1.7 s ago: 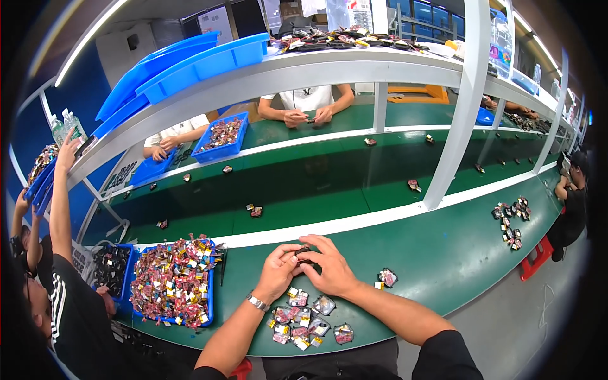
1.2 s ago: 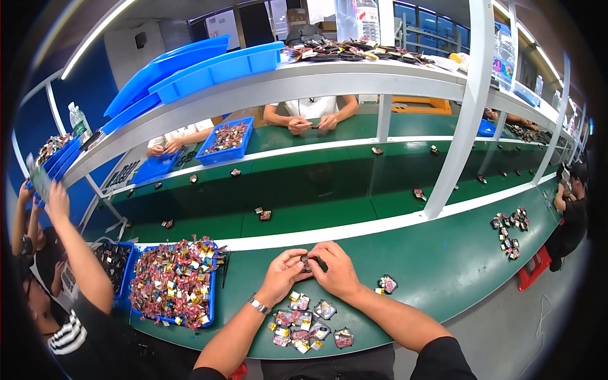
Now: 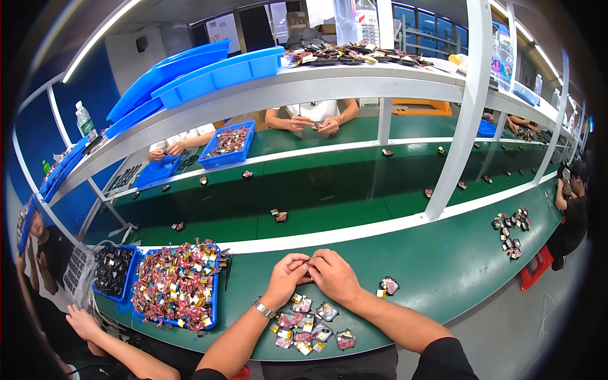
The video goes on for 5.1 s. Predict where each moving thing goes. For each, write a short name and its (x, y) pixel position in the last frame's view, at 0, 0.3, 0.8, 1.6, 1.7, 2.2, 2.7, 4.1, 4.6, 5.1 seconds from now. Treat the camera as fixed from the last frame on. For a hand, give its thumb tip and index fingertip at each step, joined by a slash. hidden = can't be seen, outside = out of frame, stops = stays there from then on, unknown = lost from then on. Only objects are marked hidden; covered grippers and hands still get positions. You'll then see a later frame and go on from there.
black casing with red circuit board and battery: (309, 269) (311, 269) (336, 224) (361, 205) stops
black casing with red circuit board and battery: (279, 216) (279, 216) (279, 216) (255, 259) (247, 274) (283, 261) (282, 262) (292, 263) stops
left hand: (305, 265)/(308, 259) (307, 268)/(308, 258) (286, 253)/(289, 248) (284, 247)/(287, 245) (293, 250)/(301, 249) (302, 262)/(309, 249) (301, 261)/(306, 253) (306, 268)/(310, 256) (303, 264)/(308, 255) (303, 264)/(307, 256)
right hand: (312, 269)/(312, 262) (315, 266)/(314, 257) (335, 217)/(339, 215) (311, 242)/(312, 224) (316, 260)/(313, 240) (312, 264)/(311, 250) (314, 266)/(309, 259) (314, 269)/(314, 265) (311, 269)/(311, 265) (311, 269)/(309, 264)

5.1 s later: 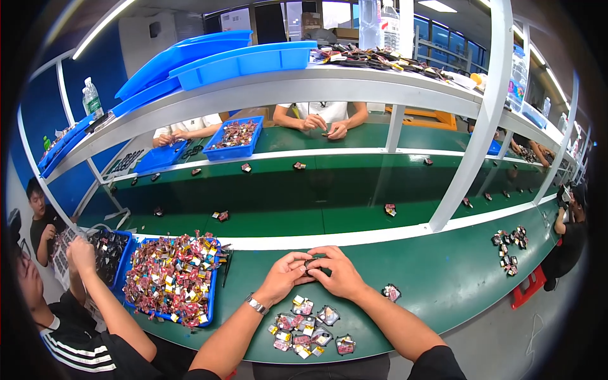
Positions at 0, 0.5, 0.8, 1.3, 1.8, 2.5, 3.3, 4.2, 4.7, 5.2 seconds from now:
black casing with red circuit board and battery: (310, 265) (311, 263) (308, 262) (309, 262) (308, 264) (311, 264) (322, 249) (358, 214) stops
black casing with red circuit board and battery: (390, 293) (390, 293) (390, 293) (390, 293) (390, 293) (390, 293) (390, 293) (378, 302) (352, 299) (307, 274)
left hand: (305, 266)/(309, 258) (303, 266)/(307, 259) (302, 264)/(306, 256) (303, 264)/(308, 255) (301, 262)/(306, 253) (302, 262)/(307, 255) (297, 259)/(298, 249) (306, 264)/(312, 264) (311, 266)/(317, 263) (307, 265)/(315, 256)
right hand: (313, 271)/(311, 266) (311, 273)/(307, 266) (310, 273)/(306, 266) (312, 272)/(307, 265) (310, 266)/(308, 260) (311, 266)/(310, 259) (325, 242)/(326, 238) (390, 296)/(393, 291) (362, 289)/(362, 286) (324, 271)/(318, 265)

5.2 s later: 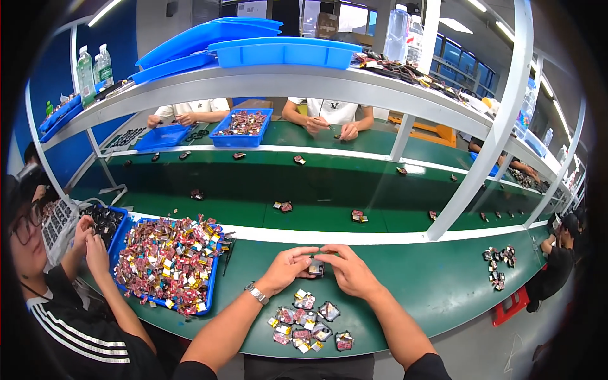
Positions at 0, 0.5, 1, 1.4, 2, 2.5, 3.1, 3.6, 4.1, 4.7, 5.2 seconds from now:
black casing with red circuit board and battery: (314, 268) (320, 263) (322, 265) (323, 263) (322, 262) (324, 260) (317, 258) (319, 257) (327, 259) (319, 255) (325, 258)
left hand: (311, 260)/(318, 252) (312, 264)/(319, 255) (313, 268)/(319, 258) (310, 264)/(318, 255) (311, 264)/(316, 257) (309, 262)/(315, 255) (299, 260)/(302, 252) (295, 257)/(297, 249) (308, 258)/(311, 250) (294, 251)/(297, 244) (308, 256)/(308, 244)
right hand: (328, 267)/(322, 260) (323, 271)/(322, 267) (321, 273)/(319, 269) (320, 270)/(319, 265) (317, 270)/(315, 263) (316, 270)/(313, 263) (310, 267)/(305, 260) (305, 268)/(302, 262) (319, 265)/(319, 256) (307, 261)/(310, 256) (318, 254)/(320, 246)

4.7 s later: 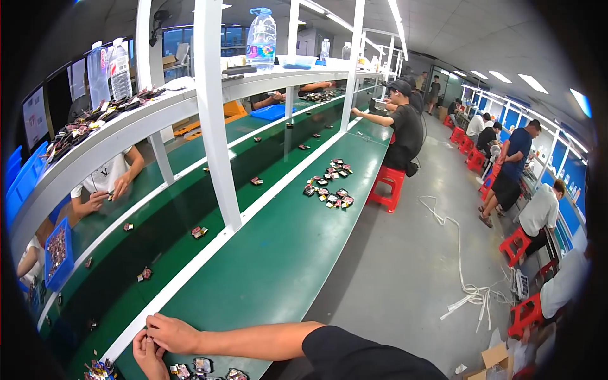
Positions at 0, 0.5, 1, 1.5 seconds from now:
black casing with red circuit board and battery: (151, 332) (156, 332) (133, 294) (132, 296)
left hand: (147, 338)/(144, 330) (156, 333)/(149, 324) (157, 335)/(158, 329) (158, 334)/(161, 330)
right hand: (156, 340)/(154, 335) (160, 326)/(156, 318) (136, 291)/(138, 281) (164, 265)/(164, 247)

